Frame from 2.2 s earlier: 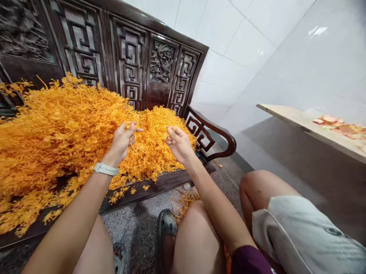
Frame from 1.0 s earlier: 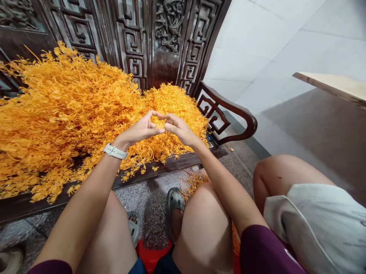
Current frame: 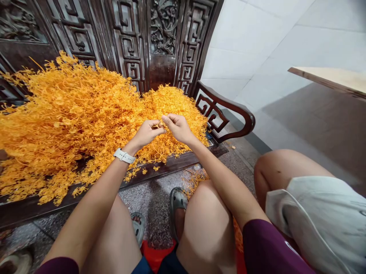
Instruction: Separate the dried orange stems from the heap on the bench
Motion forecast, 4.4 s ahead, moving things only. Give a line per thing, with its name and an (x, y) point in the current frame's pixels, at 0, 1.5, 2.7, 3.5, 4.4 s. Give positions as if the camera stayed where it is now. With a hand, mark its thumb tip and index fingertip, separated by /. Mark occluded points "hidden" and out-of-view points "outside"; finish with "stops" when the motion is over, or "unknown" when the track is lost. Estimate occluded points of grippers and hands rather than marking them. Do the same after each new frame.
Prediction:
dried orange flower stem: (162, 126) (166, 131) (165, 150) (155, 135) (126, 122)
left hand: (166, 130)/(160, 133) (171, 130)/(172, 126) (165, 120)/(164, 129) (152, 109)/(155, 115) (125, 104)/(126, 108)
right hand: (162, 115)/(166, 127) (162, 116)/(165, 117) (174, 110)/(177, 115) unknown

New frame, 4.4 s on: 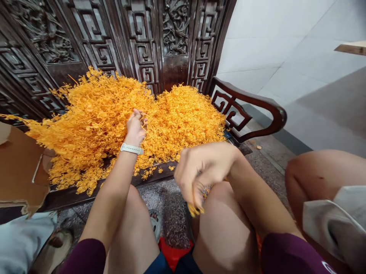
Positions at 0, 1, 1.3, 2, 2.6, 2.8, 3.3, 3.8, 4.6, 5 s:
dried orange flower stem: (143, 124) (266, 162) (234, 235) (236, 216) hidden hidden hidden hidden hidden hidden
dried orange flower stem: hidden hidden hidden hidden hidden hidden (143, 85) (200, 68) (217, 53) (188, 112)
left hand: (142, 107)/(143, 111) (187, 133)/(190, 130) (183, 134)/(184, 133) (153, 117)/(155, 119) (122, 112)/(120, 107) (123, 115)/(120, 109) (130, 116)/(121, 106) (131, 117)/(122, 107) (165, 118)/(164, 109) (184, 110)/(186, 118)
right hand: (193, 187)/(192, 175) (239, 163)/(236, 160) (235, 221)/(238, 232) (244, 204)/(244, 212) (161, 131)/(161, 131) (126, 103)/(124, 103) (149, 82)/(152, 84) (208, 66)/(212, 64) (234, 46)/(243, 47) (189, 99)/(195, 101)

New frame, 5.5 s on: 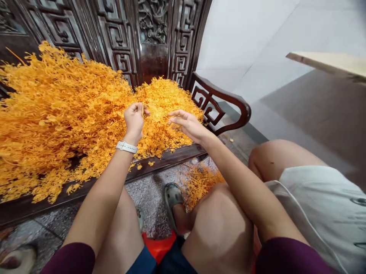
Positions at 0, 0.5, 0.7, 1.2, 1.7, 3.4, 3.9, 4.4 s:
dried orange flower stem: (148, 119) (166, 116) (162, 116) (161, 119) (169, 121) (149, 116) (151, 117) (132, 110)
left hand: (143, 102)/(146, 108) (162, 106)/(165, 115) (161, 107)/(163, 109) (164, 113)/(162, 110) (172, 115)/(165, 116) (150, 117)/(147, 107) (157, 120)/(150, 115) (135, 107)/(127, 106)
right hand: (171, 116)/(171, 114) (173, 112)/(172, 106) (172, 115)/(174, 107) (192, 103)/(187, 107) (190, 96)/(179, 105) (171, 97)/(171, 105) (156, 115)/(159, 122) (143, 119)/(141, 122)

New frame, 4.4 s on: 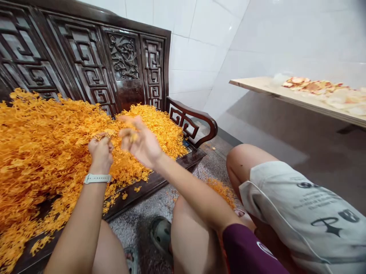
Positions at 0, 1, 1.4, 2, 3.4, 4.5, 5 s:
dried orange flower stem: (109, 139) (120, 137) (106, 134) (127, 144) hidden (107, 137) (115, 139)
left hand: (112, 136)/(104, 136) (134, 135)/(121, 140) (117, 125)/(108, 132) (135, 141)/(131, 134) unknown
right hand: (116, 149)/(116, 152) (135, 140)/(134, 142) (99, 178)/(103, 176) (154, 125)/(155, 124) (143, 128)/(142, 132) (116, 189)/(115, 194) (148, 128)/(147, 131)

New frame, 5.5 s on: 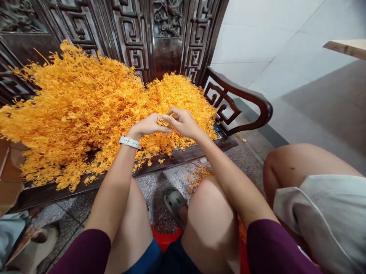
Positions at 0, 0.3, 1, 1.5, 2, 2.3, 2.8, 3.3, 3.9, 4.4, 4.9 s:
dried orange flower stem: (163, 122) (165, 117) (166, 118) (168, 119) (173, 125) (165, 134) (194, 145) (171, 121) (177, 123) (168, 124) (163, 119)
left hand: (173, 133)/(169, 131) (174, 123)/(164, 125) (172, 124)/(164, 122) (174, 124)/(167, 126) (176, 124)/(171, 129) (173, 117)/(165, 125) (202, 121)/(194, 129) (175, 108)/(178, 111) (180, 119)/(179, 116) (171, 112)/(168, 115) (160, 104)/(162, 106)
right hand: (162, 117)/(168, 121) (172, 105)/(176, 117) (166, 110)/(172, 116) (166, 110)/(173, 116) (170, 102)/(173, 111) (173, 97)/(175, 107) (245, 97)/(233, 111) (195, 98)/(192, 106) (178, 117)/(181, 123) (189, 112)/(190, 110) (186, 110)/(183, 116)

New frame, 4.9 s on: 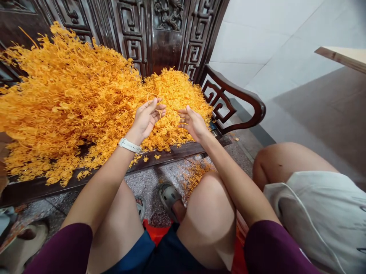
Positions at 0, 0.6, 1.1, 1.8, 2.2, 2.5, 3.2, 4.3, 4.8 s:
dried orange flower stem: (162, 113) (164, 114) (163, 113) (173, 118) (149, 104) (158, 108) (163, 114) (173, 119) (162, 115)
left hand: (159, 98)/(161, 100) (160, 98)/(161, 98) (164, 103)/(165, 107) (175, 111)/(165, 123) (153, 95)/(148, 104) (165, 106)/(154, 103) (172, 114)/(160, 108) (178, 127)/(176, 116) (171, 117)/(168, 108)
right hand: (184, 106)/(181, 112) (175, 105)/(173, 110) (175, 105)/(176, 110) (197, 99)/(197, 102) (195, 108)/(194, 110) (192, 104)/(191, 105) (191, 116)/(189, 114) (178, 105)/(185, 109) (188, 111)/(194, 115)

